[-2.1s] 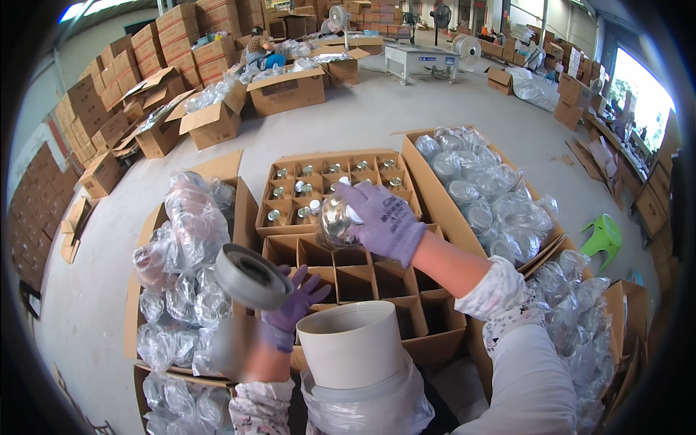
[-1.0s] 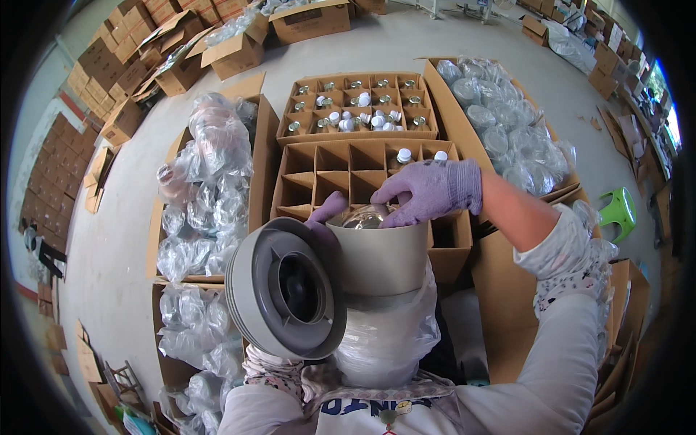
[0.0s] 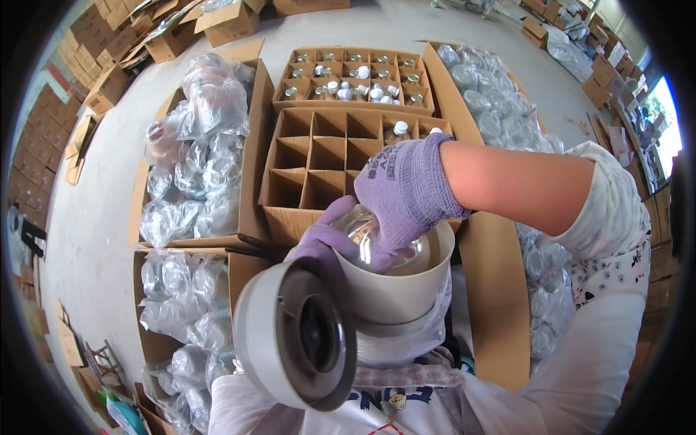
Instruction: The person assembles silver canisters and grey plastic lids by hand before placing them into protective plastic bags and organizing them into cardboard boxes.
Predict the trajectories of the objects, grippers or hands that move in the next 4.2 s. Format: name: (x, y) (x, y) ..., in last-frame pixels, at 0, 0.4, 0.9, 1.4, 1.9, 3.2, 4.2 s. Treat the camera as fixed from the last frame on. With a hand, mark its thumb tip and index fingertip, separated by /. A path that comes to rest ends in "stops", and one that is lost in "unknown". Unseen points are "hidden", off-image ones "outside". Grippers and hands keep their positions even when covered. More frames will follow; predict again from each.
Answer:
silver glass flask liner: (375, 239) (374, 226) (366, 225) (353, 224) (355, 211) hidden hidden
grey threaded plastic lid: (296, 333) (316, 308) (341, 315) (314, 281) (351, 178) (387, 201) (380, 197)
beige flask shell in plastic bag: (394, 299) (392, 282) (392, 282) (378, 279) (365, 263) (381, 272) (381, 269)
left hand: (355, 260)/(351, 239) (357, 251)/(350, 236) (362, 277)/(349, 266) (311, 225)/(313, 207) (308, 182)/(321, 162) (343, 181)/(352, 171) (334, 179)/(352, 166)
right hand: (396, 272)/(364, 230) (388, 244)/(400, 226) (359, 251)/(400, 224) (360, 233)/(381, 220) (395, 157)/(383, 134) (408, 213)/(398, 195) (434, 183)/(396, 187)

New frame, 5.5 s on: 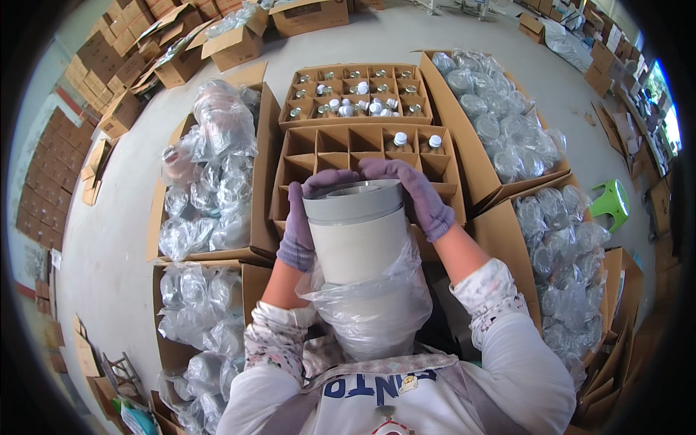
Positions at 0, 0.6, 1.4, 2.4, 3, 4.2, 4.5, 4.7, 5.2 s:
grey threaded plastic lid: (352, 199) (356, 201) (358, 175) (382, 100) (356, 88) (368, 167) (355, 173) stops
beige flask shell in plastic bag: (368, 274) (373, 284) (377, 269) (372, 257) (372, 257) (384, 248) (376, 249) stops
left hand: (289, 180)/(334, 182) (336, 209)/(332, 195) (302, 180)/(334, 170) (358, 134)/(379, 95) (304, 93)/(294, 69) (324, 170)/(333, 160) (312, 178)/(325, 174) (310, 186)/(318, 171) (302, 174)/(349, 162)
right hand: (403, 169)/(373, 174) (367, 181)/(354, 144) (391, 163)/(382, 156) (376, 84)/(385, 80) (377, 123)/(367, 81) (410, 170)/(400, 163) (370, 170)/(387, 148) (367, 179)/(372, 169) (390, 177)/(377, 156)

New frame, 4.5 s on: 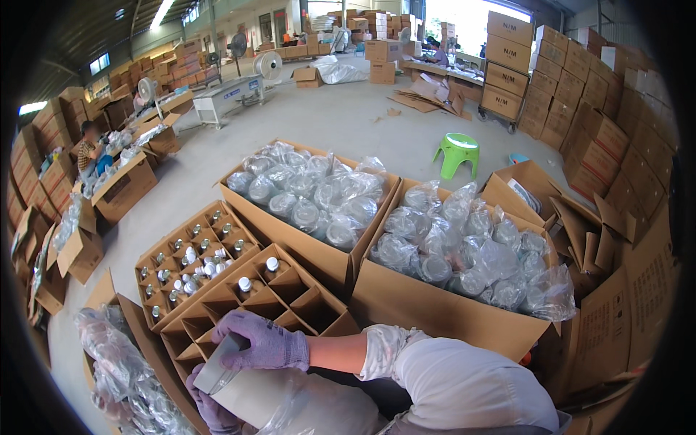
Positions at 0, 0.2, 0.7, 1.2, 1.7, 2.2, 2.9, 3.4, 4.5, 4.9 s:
grey threaded plastic lid: (220, 363) (221, 367) (219, 369) (241, 356) (225, 378) (245, 347) (223, 365) (231, 369) (221, 366) (196, 420)
beige flask shell in plastic bag: (288, 402) (290, 404) (285, 406) (295, 399) (290, 409) (307, 396) (282, 409) (290, 414) (285, 412) outside
left hand: (198, 385)/(204, 374) (201, 393)/(197, 377) (187, 392)/(208, 360) (224, 375)/(219, 360) (192, 379)/(215, 373) (198, 380)/(205, 353) (207, 369)/(217, 352) (192, 383)/(215, 379) (190, 386)/(206, 373) (176, 403)/(187, 389)
right hand: (224, 359)/(222, 332) (229, 366)/(228, 352) (241, 355)/(222, 341) (250, 317)/(235, 344) (223, 391)/(212, 366) (163, 270)/(139, 255) (208, 347)/(213, 358) (227, 321)/(220, 354) (220, 306)/(210, 336) (190, 356)/(194, 381)

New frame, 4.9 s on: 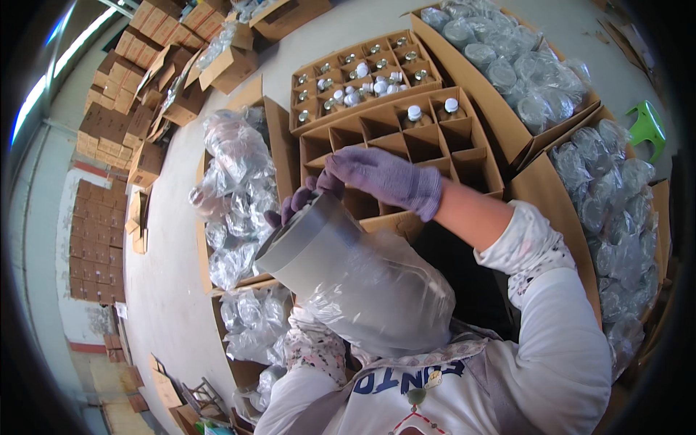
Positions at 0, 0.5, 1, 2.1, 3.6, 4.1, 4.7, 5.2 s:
grey threaded plastic lid: (294, 231) (347, 197) (372, 184) hidden hidden hidden hidden hidden
beige flask shell in plastic bag: (364, 288) (387, 273) (390, 285) (240, 364) (302, 334) hidden hidden hidden
beige flask shell in plastic bag: hidden hidden hidden hidden (250, 342) (247, 342) (232, 347) (239, 356)
left hand: (282, 207)/(304, 195) (282, 220)/(298, 186) (362, 214)/(338, 189) (254, 428)/(250, 430) (260, 360)/(254, 361) (276, 340)/(262, 339) (282, 331)/(267, 328) (289, 323)/(277, 322)
right hand: (331, 156)/(318, 187) (365, 186)/(361, 178) (406, 161)/(380, 143) (253, 358)/(257, 352) (283, 329)/(284, 322) (254, 327)/(258, 325) (248, 346)/(247, 329) (258, 350)/(253, 338)

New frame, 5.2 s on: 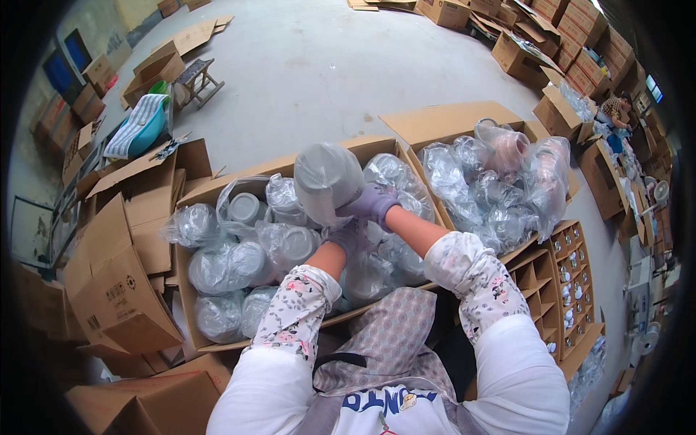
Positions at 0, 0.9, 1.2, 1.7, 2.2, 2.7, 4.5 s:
beige flask shell in plastic bag: (328, 183) (450, 97) (539, 245) (539, 408) (483, 392) (499, 381) (499, 381)
grey threaded plastic lid: hidden hidden (634, 240) hidden (536, 382) (548, 358) (607, 344)
left hand: (372, 242)/(365, 220) (358, 206)/(359, 211) (333, 198)/(329, 196) (500, 293)/(495, 282) (543, 365)/(547, 354) (495, 360)/(501, 342) (598, 348)/(618, 337)
right hand: (347, 216)/(355, 202) (504, 111)/(499, 103) (580, 272)/(566, 256) outside/(514, 432) outside/(499, 429) outside (602, 364)/(610, 362)

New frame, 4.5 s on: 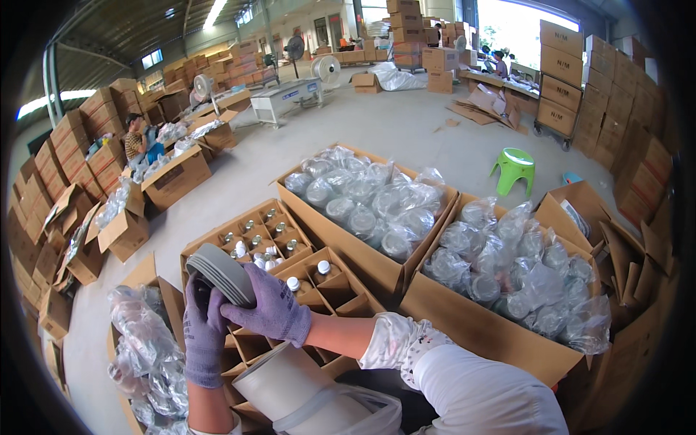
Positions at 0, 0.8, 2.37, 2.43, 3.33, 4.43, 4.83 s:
beige flask shell in plastic bag: (304, 400) (304, 400) (324, 393) (325, 395) (357, 415) (354, 416) (339, 411)
grey threaded plastic lid: (223, 275) (210, 311) (197, 343) (200, 355) outside (216, 401) (238, 331)
silver glass flask liner: (294, 287) (294, 287) (247, 298) (251, 308) (306, 370) (305, 373) (298, 365)
left hand: (224, 302)/(201, 271) (167, 303)/(170, 294) (220, 324)/(234, 307) (217, 334)/(231, 318) (283, 421)/(279, 409) (196, 412)/(203, 385) (225, 362)/(212, 347)
right hand: (227, 307)/(233, 268) (221, 263)/(219, 260) (293, 281)/(283, 272) (288, 290)/(276, 288) (331, 390)/(321, 371) (287, 382)/(303, 376) (260, 338)/(267, 319)

